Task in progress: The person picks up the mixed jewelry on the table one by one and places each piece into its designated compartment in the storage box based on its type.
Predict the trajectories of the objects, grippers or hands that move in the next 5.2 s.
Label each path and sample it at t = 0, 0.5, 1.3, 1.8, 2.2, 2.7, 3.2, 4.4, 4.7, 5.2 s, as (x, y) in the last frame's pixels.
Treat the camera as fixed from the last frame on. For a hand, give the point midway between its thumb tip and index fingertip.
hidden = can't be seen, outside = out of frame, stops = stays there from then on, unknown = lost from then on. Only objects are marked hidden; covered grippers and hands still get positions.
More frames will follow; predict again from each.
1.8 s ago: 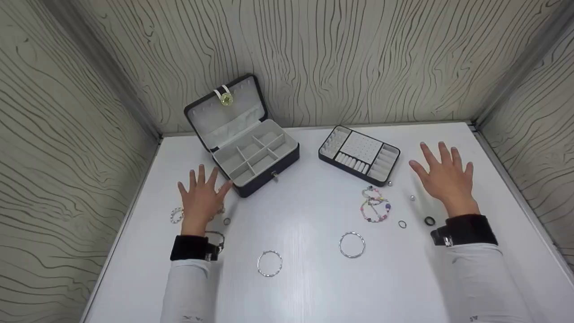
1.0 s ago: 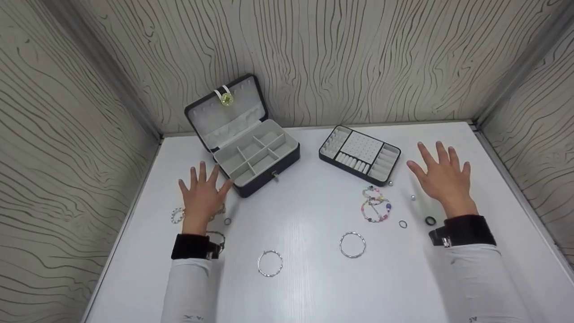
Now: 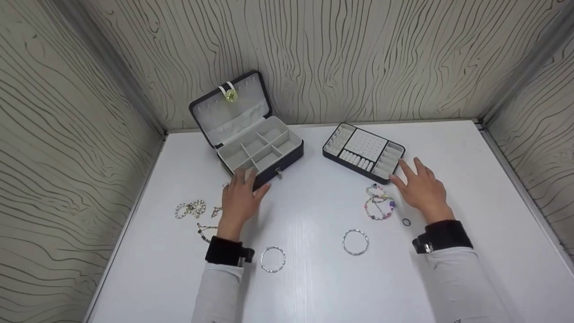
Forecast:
jewelry organizer tray: (363, 153) (363, 153) (363, 153) (362, 156) (354, 164) (330, 189) (320, 195) (316, 200) stops
left hand: (269, 185) (289, 190) (297, 211) (297, 207) (301, 199) (300, 200) (290, 213) (286, 220) (285, 215) (286, 213)
right hand: (403, 176) (389, 189) (390, 188) (392, 191) (387, 199) (374, 218) (365, 225) (363, 226) (377, 208) (403, 188)

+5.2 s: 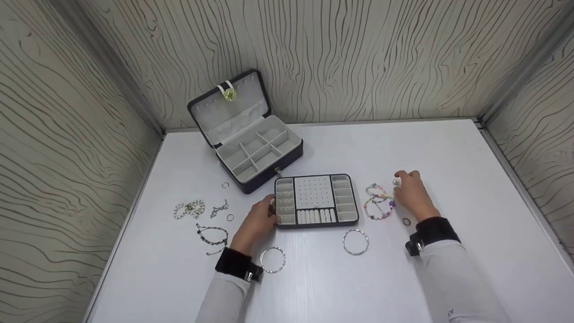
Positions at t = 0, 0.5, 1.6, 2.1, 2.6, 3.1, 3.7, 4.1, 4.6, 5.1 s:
pearl stud earring: (396, 182) hidden (328, 198) (327, 199) (326, 198) (322, 202) stops
right hand: (402, 189) (400, 194) (335, 206) (334, 206) (332, 207) (330, 209) (355, 199) (411, 192) (424, 197) (423, 198)

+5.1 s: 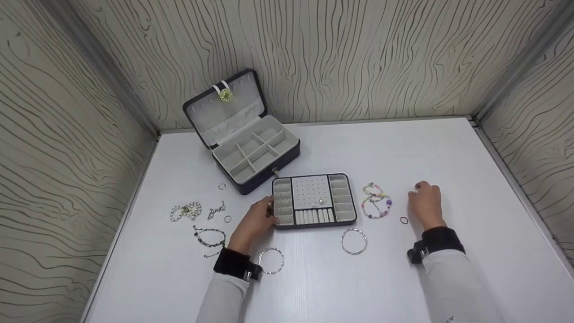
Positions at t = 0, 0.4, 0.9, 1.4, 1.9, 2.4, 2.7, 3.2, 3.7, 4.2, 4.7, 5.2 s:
pearl stud earring: (417, 189) hidden hidden hidden hidden hidden hidden (325, 198) stops
right hand: (420, 196) (422, 199) (417, 196) (388, 190) (351, 198) (336, 204) (336, 203) (332, 207) (333, 206) (333, 207) (340, 205) (396, 199)

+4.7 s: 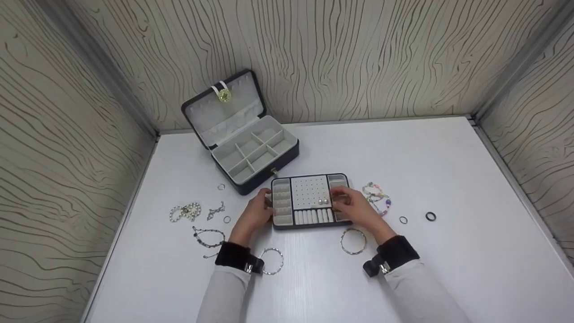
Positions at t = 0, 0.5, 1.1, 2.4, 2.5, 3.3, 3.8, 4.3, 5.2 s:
thick black ring: (430, 216) (430, 216) (430, 216) (426, 217) (426, 216) (397, 201) (367, 201) (333, 211) (329, 213)
right hand: (339, 205) (395, 199) (435, 211) (426, 225) (426, 224) (399, 209) (366, 210) (338, 221) (333, 223)

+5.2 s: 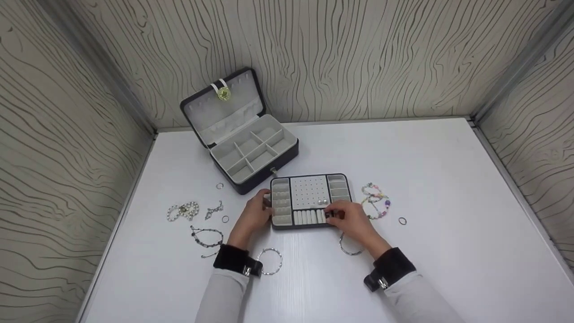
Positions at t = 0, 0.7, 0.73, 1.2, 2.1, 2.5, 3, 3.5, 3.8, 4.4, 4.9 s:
right hand: (333, 224) (332, 222) (332, 222) (333, 223) (332, 225) (349, 226) (410, 221) (415, 228) stops

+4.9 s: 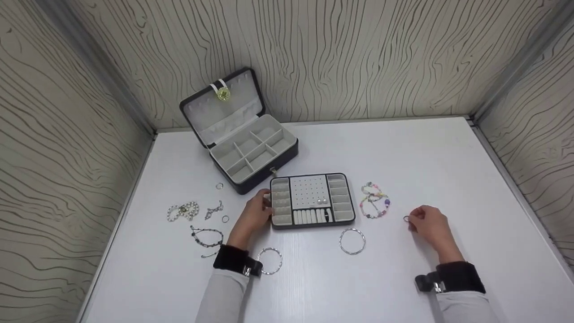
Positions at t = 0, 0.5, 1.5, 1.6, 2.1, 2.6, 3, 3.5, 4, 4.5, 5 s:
thin dark metal ring: (407, 219) (406, 215) (346, 214) (342, 214) (326, 214) stops
right hand: (415, 225) (413, 220) (354, 220) (348, 221) (332, 220) (329, 220) (328, 220) (327, 222) (328, 222) (342, 213) (359, 207)

